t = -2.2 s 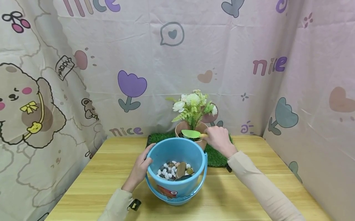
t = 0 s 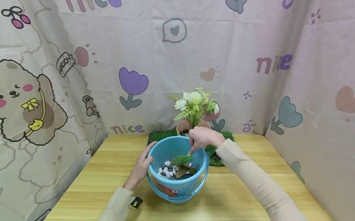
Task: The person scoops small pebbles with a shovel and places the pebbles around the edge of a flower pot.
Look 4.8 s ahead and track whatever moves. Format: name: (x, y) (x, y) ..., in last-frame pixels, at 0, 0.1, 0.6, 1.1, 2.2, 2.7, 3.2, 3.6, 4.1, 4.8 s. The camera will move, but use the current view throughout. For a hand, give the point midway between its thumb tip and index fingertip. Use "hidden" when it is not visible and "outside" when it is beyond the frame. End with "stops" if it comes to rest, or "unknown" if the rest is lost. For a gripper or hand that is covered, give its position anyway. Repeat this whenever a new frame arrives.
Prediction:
green shovel with orange handle: (185, 160) (185, 160) (186, 160) (184, 158) (180, 154) (180, 155) (179, 155) (177, 154) (175, 153) (178, 148)
pinkish tan pebble: hidden hidden (174, 162) (175, 159) (170, 154) (169, 153) (169, 153) (165, 152) (162, 151) (173, 148)
small brown pebble: hidden hidden hidden (171, 162) (165, 157) (164, 156) (164, 157) (160, 156) (157, 154) (168, 148)

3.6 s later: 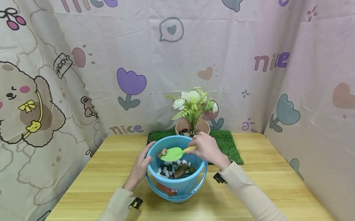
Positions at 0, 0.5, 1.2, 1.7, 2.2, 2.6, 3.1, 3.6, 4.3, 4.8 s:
green shovel with orange handle: (176, 153) (174, 152) (177, 148) (187, 143) (200, 131) (204, 129) (205, 130) (205, 129) (204, 131) (195, 134)
pinkish tan pebble: (164, 152) (161, 151) (172, 148) (182, 141) (196, 130) (200, 128) (201, 128) hidden hidden hidden
small brown pebble: (159, 155) (156, 154) (166, 147) (177, 140) (192, 128) (196, 126) (198, 126) hidden hidden hidden
right hand: (184, 152) (183, 151) (186, 149) (195, 144) (208, 134) (211, 132) (211, 133) (211, 133) (210, 134) (202, 135)

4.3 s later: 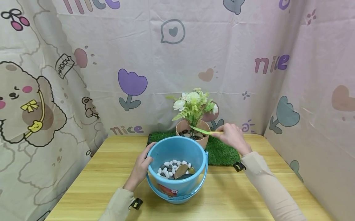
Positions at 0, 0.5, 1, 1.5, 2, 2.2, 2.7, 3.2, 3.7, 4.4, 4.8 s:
green shovel with orange handle: (204, 132) (196, 135) (187, 150) (189, 163) (191, 165) (192, 165) (194, 160) (192, 159) (187, 155) (182, 151) (180, 149)
amber pebble: (191, 171) (191, 171) (191, 171) hidden hidden hidden hidden hidden (179, 153) (171, 149) (168, 146)
right hand: (210, 135) (202, 136) (195, 149) (194, 159) (192, 158) (190, 158) (191, 154) (191, 156) (193, 158) (189, 153) (189, 153)

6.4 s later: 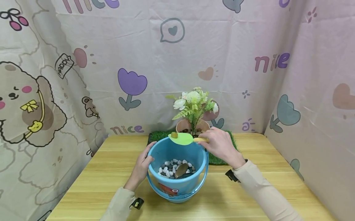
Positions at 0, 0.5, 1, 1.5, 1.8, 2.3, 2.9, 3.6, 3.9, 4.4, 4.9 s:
green shovel with orange handle: (186, 139) (194, 130) (194, 130) (193, 129) (194, 129) (190, 130) (187, 135) (185, 140) (183, 142) (183, 144) (183, 156)
amber pebble: (174, 134) (183, 126) (185, 127) hidden hidden hidden hidden hidden hidden hidden hidden
right hand: (195, 142) (201, 133) (199, 132) (198, 131) (198, 131) (195, 133) (194, 138) (195, 143) (195, 145) (194, 147) (191, 157)

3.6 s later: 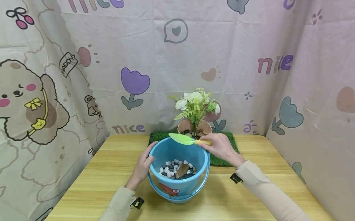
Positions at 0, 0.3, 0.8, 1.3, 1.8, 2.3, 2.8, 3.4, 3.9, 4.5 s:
green shovel with orange handle: (186, 140) (185, 142) (185, 144) (185, 156) (183, 167) (189, 176) (188, 176) (179, 168) (176, 163) (181, 159)
light gray oval pebble: hidden hidden hidden hidden hidden hidden hidden (165, 170) (167, 161) (176, 157)
right hand: (196, 144) (196, 146) (195, 147) (193, 158) (193, 165) (194, 171) (192, 173) (187, 166) (182, 163) (186, 158)

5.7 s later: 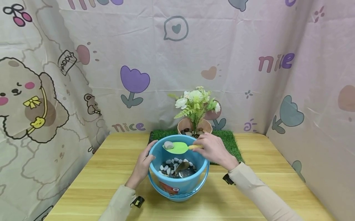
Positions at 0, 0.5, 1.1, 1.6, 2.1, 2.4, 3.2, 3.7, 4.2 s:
green shovel with orange handle: (180, 148) (180, 146) (186, 142) (198, 130) (199, 132) (200, 131) (202, 132) (214, 132) hidden
light gray oval pebble: (169, 145) (168, 143) (174, 139) (187, 127) (189, 130) (185, 132) hidden hidden hidden
right hand: (189, 150) (189, 150) (197, 144) (206, 133) (205, 133) (205, 133) (210, 136) (222, 144) unknown

